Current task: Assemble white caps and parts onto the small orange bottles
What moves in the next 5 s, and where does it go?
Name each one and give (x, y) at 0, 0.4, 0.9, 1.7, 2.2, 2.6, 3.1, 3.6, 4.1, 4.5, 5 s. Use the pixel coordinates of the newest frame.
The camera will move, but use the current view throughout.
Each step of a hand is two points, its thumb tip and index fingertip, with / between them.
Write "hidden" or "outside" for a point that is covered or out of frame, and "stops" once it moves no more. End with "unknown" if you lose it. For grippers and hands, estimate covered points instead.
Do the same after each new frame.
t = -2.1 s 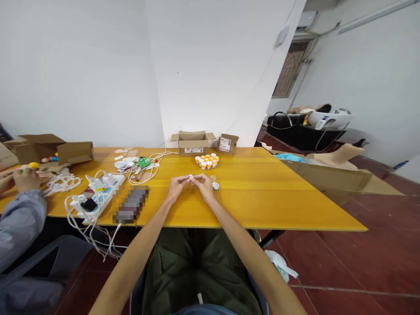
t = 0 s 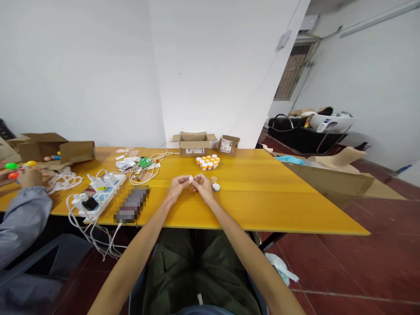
small white plastic nozzle: (190, 179) (189, 179) (193, 180) (222, 184) (220, 186) hidden hidden hidden hidden hidden hidden
left hand: (194, 182)/(191, 179) (194, 180)/(188, 181) (196, 180)/(191, 180) (220, 195)/(216, 186) (219, 193)/(217, 188) stops
right hand: (189, 180)/(194, 181) (188, 180)/(191, 180) (192, 181)/(193, 182) (220, 185)/(219, 185) (219, 185)/(212, 186) (219, 187)/(210, 186) stops

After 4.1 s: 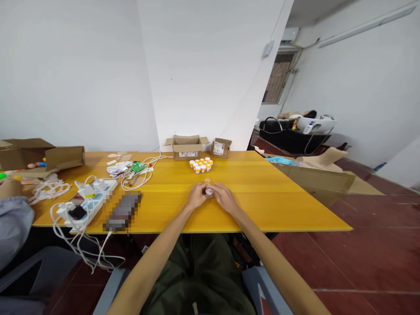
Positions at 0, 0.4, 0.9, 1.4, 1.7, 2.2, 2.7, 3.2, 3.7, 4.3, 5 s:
clear plastic cap: (207, 181) (207, 181) (207, 181) (207, 181) (209, 182) (213, 182) (212, 188) stops
right hand: (211, 190)/(202, 190) (210, 189)/(203, 191) (209, 189)/(202, 189) (212, 185)/(204, 182) (209, 187)/(199, 180) (211, 186)/(207, 180) (210, 191)/(207, 187) (210, 191)/(208, 186) (211, 191)/(208, 188) (211, 192)/(207, 188) (211, 190)/(207, 191)

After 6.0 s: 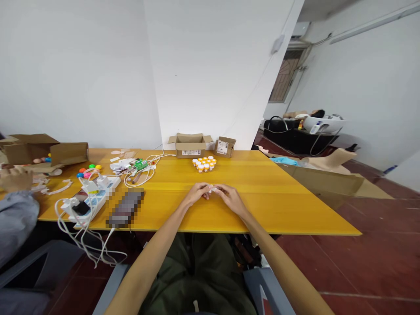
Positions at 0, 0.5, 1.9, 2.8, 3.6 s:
left hand: (215, 186)/(212, 193) (215, 187)/(213, 192) (215, 188)/(216, 184) stops

